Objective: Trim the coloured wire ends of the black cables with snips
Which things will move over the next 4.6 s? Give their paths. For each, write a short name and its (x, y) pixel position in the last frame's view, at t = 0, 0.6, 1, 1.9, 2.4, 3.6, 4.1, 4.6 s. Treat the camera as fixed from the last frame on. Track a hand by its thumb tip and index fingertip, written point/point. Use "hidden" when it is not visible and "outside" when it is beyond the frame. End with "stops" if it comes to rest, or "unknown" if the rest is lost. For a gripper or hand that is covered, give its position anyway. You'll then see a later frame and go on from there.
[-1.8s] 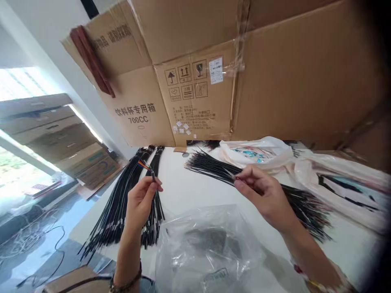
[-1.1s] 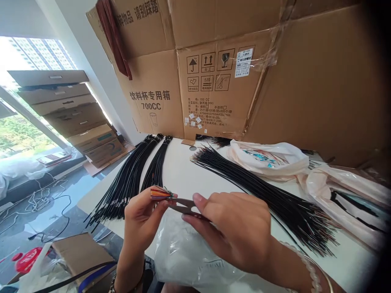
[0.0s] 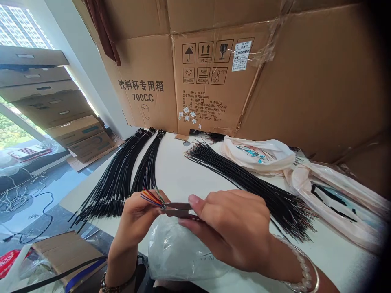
red-handled snips: (182, 211) (175, 213) (175, 212) (174, 206) (177, 203) (184, 207) stops
black cable with coloured wire ends: (160, 205) (154, 211) (156, 212) (158, 209) (161, 208) (166, 209) stops
left hand: (168, 203)/(169, 216) (165, 214)/(168, 230) (163, 215)/(164, 229) (158, 203)/(160, 224) (162, 208)/(162, 222) (164, 208)/(167, 219) (166, 212)/(170, 221) (170, 211)/(173, 222)
right hand: (185, 217)/(192, 210) (178, 218)/(183, 210) (177, 217)/(181, 207) (175, 211)/(179, 202) (176, 209)/(181, 200) (185, 211)/(191, 206) (182, 212)/(190, 211) (183, 213)/(192, 212)

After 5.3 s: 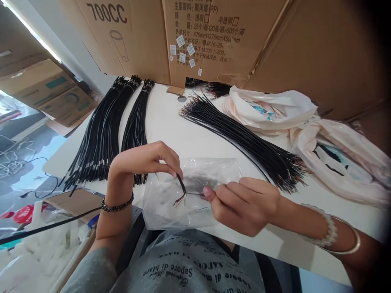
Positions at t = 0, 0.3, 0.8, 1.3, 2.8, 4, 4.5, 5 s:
red-handled snips: (203, 195) (207, 188) (208, 181) (221, 166) (274, 170) hidden outside (329, 145)
black cable with coloured wire ends: (181, 183) (186, 178) (190, 176) (151, 160) hidden hidden hidden hidden
left hand: (180, 176)/(186, 182) (180, 169)/(185, 174) (183, 167)/(188, 172) (156, 153)/(160, 153) unknown
right hand: (205, 190)/(220, 200) (206, 183)/(220, 193) (210, 178)/(222, 188) (213, 168)/(219, 165) (259, 171)/(268, 171) unknown

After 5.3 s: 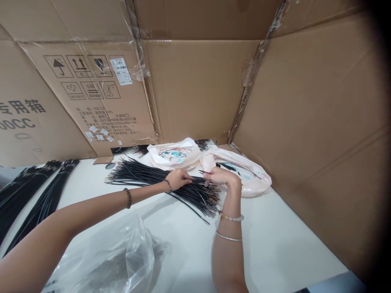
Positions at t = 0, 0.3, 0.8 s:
red-handled snips: (206, 173) (210, 176) (223, 171)
right hand: (201, 178)/(204, 180) (205, 181)/(208, 182) (218, 175)/(222, 177)

